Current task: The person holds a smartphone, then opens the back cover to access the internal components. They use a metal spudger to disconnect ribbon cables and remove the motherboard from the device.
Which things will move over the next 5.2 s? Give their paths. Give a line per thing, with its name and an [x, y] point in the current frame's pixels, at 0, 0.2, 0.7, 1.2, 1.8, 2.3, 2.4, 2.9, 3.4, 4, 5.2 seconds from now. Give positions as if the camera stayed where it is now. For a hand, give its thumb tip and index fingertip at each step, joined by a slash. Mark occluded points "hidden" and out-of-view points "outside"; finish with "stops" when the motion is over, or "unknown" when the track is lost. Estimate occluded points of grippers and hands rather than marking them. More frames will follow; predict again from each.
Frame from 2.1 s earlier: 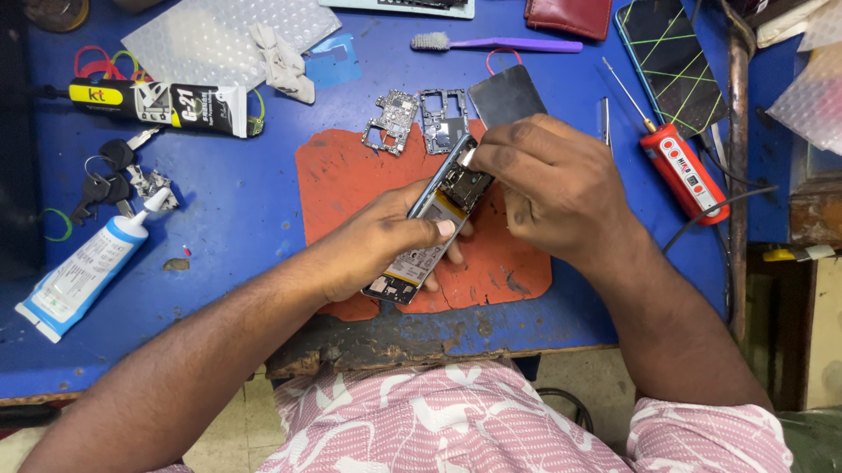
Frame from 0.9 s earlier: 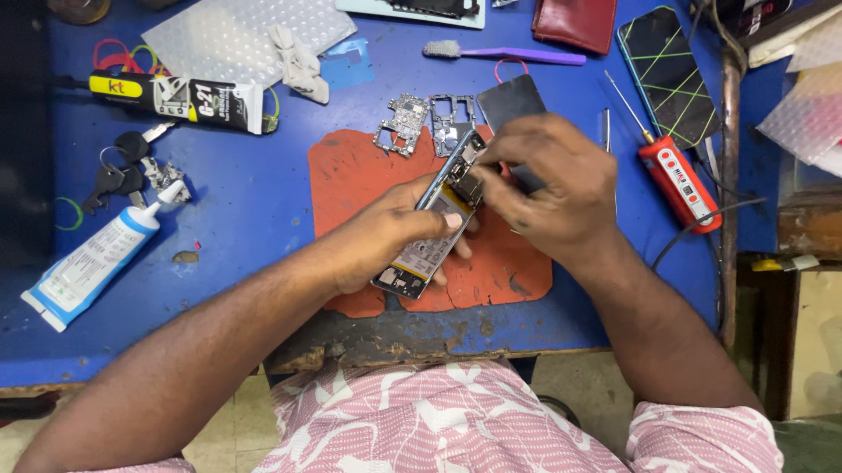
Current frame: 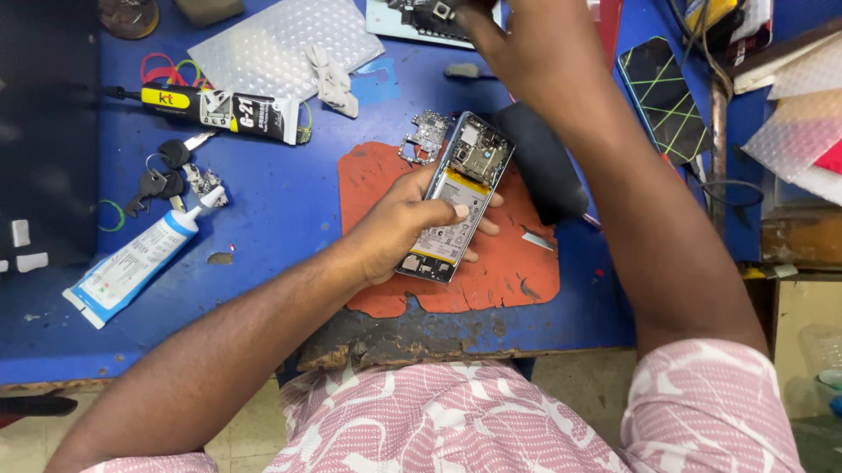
opened smartphone with exposed battery: [455, 197] [451, 196] [457, 203] [462, 207] [466, 207] [459, 206] [459, 207] [459, 205] [461, 197] [467, 191] [470, 216]
small copper-backed camera module: hidden hidden hidden hidden hidden [479, 164] [478, 165] [473, 90] [469, 31] stops
left hand: [458, 213]/[485, 178] [461, 209]/[482, 176] [470, 218]/[490, 190] [475, 225]/[494, 190] [477, 220]/[498, 197] [469, 215]/[493, 192] [469, 214]/[492, 193] [465, 213]/[488, 189] [466, 208]/[487, 181] [465, 206]/[495, 171] [485, 220]/[500, 210]
right hand: [486, 37]/[485, 28] [495, 131]/[499, 120] [500, 171]/[506, 152] [500, 172]/[502, 152] [500, 173]/[507, 155] [497, 172]/[503, 154] [496, 175]/[502, 158] [518, 126]/[523, 118] [488, 4]/[500, 0] [527, 146]/[533, 133] [529, 192]/[527, 172]

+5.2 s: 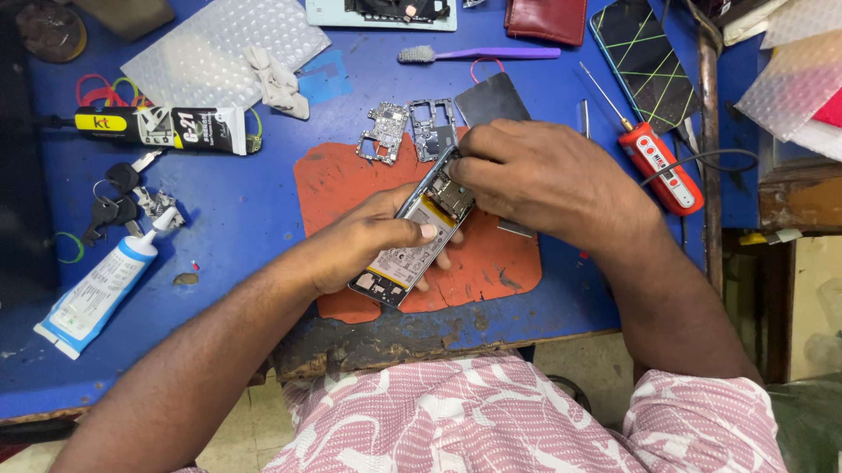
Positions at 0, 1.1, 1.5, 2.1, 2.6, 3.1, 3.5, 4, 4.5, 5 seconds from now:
opened smartphone with exposed battery: [416, 226] [412, 220] [412, 212] [407, 205] [405, 209] [398, 208] [389, 204] [392, 194] [395, 192] [409, 205]
left hand: [428, 231]/[452, 213] [417, 221]/[450, 199] [418, 216]/[447, 188] [416, 219]/[440, 178] [415, 220]/[440, 186] [401, 215]/[423, 185] [391, 209]/[416, 174] [395, 211]/[423, 161] [404, 204]/[425, 163] [418, 218]/[421, 187]
right hand: [474, 195]/[468, 175] [471, 182]/[458, 165] [464, 158]/[463, 136] [437, 144]/[442, 129] [438, 143]/[461, 127] outside/[456, 1] unknown

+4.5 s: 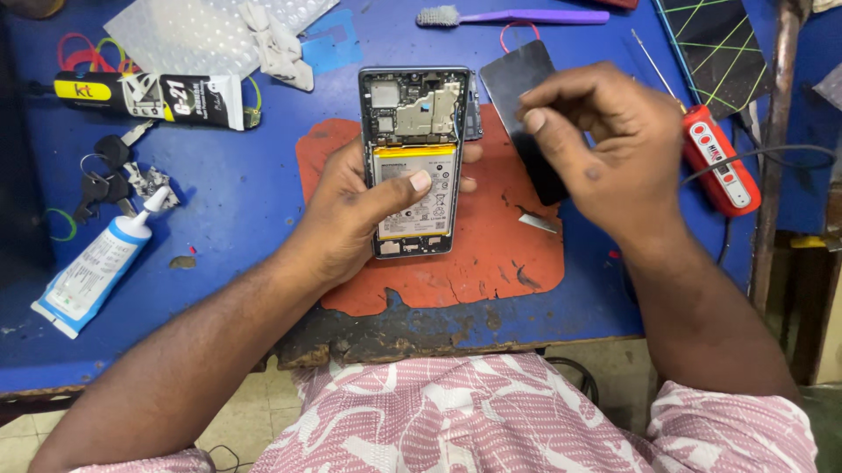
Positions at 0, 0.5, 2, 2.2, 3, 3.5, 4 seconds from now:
opened smartphone with exposed battery: [414, 163] [430, 178] [436, 177] [438, 180] [435, 176] [442, 183] [446, 186]
left hand: [424, 177]/[450, 132] [439, 194]/[444, 159] [444, 199]/[448, 171] [445, 201]/[450, 176] [442, 195]/[450, 159] [443, 207]/[451, 176] [449, 211]/[461, 173]
right hand: [535, 110]/[539, 102] [456, 167]/[464, 148] [448, 168]/[466, 152] [449, 170]/[468, 153] [449, 174]/[463, 161] [441, 176]/[452, 158] [443, 175]/[461, 163]

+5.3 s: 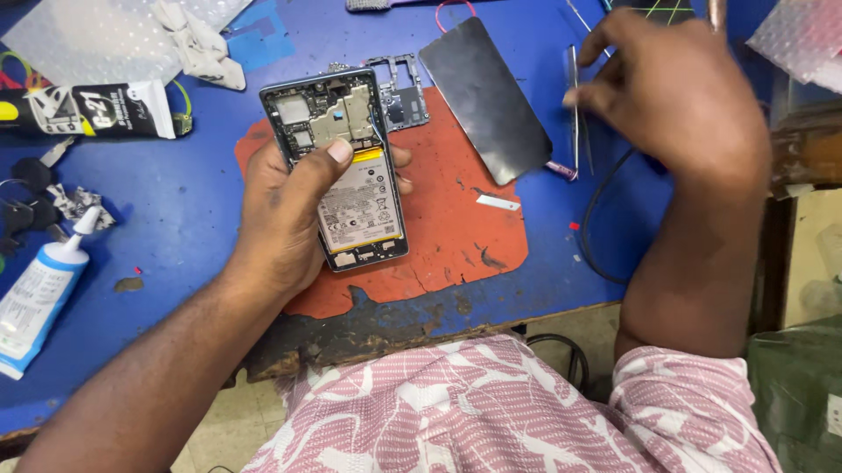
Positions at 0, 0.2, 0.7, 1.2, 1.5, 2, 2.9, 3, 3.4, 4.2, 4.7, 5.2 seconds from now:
opened smartphone with exposed battery: [339, 171] [342, 173] [341, 180] [347, 185] [346, 187] [345, 188] [345, 190] [345, 190] [343, 188] [337, 183] [339, 185] [343, 186]
metal tweezers: [576, 112] [571, 99] [509, 59] [488, 107] [489, 123] [491, 147] [481, 107] [487, 137] [474, 111] [476, 107] [480, 118] [468, 106]
left hand: [341, 146]/[372, 131] [336, 144]/[374, 134] [331, 144]/[372, 131] [342, 151]/[370, 144] [338, 148]/[362, 137] [340, 149]/[367, 137] [335, 146]/[371, 133] [337, 145]/[371, 135] [333, 144]/[368, 133] [333, 147]/[358, 136] stops
right hand: [581, 91]/[595, 54] [574, 91]/[579, 36] [496, 82]/[511, 39] [443, 125]/[468, 89] [431, 133]/[463, 99] [427, 145]/[463, 114] [435, 132]/[461, 102] [432, 137]/[462, 109] [434, 126]/[454, 105] [436, 139]/[453, 114] [428, 136]/[454, 116] [435, 128]/[449, 103]

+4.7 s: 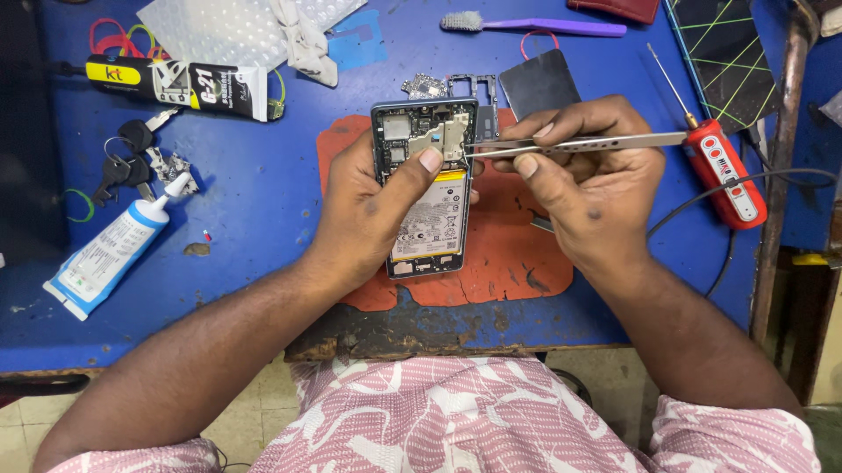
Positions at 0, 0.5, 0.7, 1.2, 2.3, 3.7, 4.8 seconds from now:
metal tweezers: [576, 146] [565, 133] [575, 151] [561, 130] [575, 138] [568, 157] [600, 137]
left hand: [430, 155]/[445, 144] [434, 160]/[447, 146] [433, 158]/[445, 147] [436, 164]/[447, 150] [433, 160]/[441, 144] [435, 169]/[440, 144] [415, 170]/[446, 122]
right hand: [523, 155]/[552, 141] [531, 148]/[548, 127] [522, 156]/[544, 143] [530, 142]/[540, 120] [523, 152]/[543, 140] [518, 173]/[535, 166] [547, 138]/[530, 144]

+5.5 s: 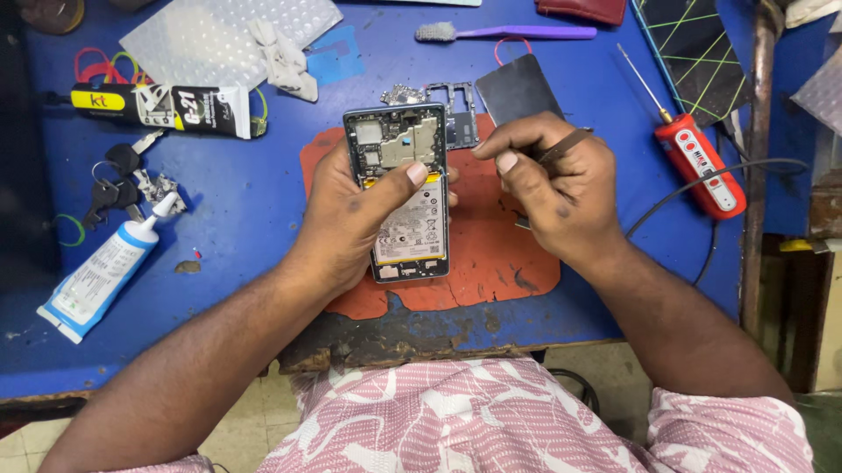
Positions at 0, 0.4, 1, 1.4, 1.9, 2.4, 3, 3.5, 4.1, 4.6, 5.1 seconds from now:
opened smartphone with exposed battery: [403, 192] [407, 193] [403, 191] [398, 197] [400, 197] [405, 192] [404, 193] [406, 197] [413, 201] [419, 193] [420, 193]
metal tweezers: [553, 154] [554, 151] [588, 126] [570, 138] [562, 125] [553, 148] [543, 169] [531, 146] [535, 140] [538, 130] [539, 132]
left hand: [418, 166]/[427, 146] [420, 170]/[431, 147] [407, 163]/[431, 147] [423, 174]/[432, 160] [424, 177]/[429, 156] [405, 173]/[425, 142] [401, 184]/[424, 143] [399, 185]/[437, 146] [401, 195]/[439, 145] [423, 184]/[427, 119] [424, 183]/[425, 120]
right hand: [505, 154]/[490, 152] [504, 155]/[490, 153] [622, 101]/[547, 146] [596, 119]/[531, 150] [543, 131]/[534, 129] [503, 156]/[527, 139] [488, 171]/[516, 152] [501, 160]/[517, 136] [509, 152]/[522, 131] [521, 139]/[526, 128] [523, 141]/[530, 130]

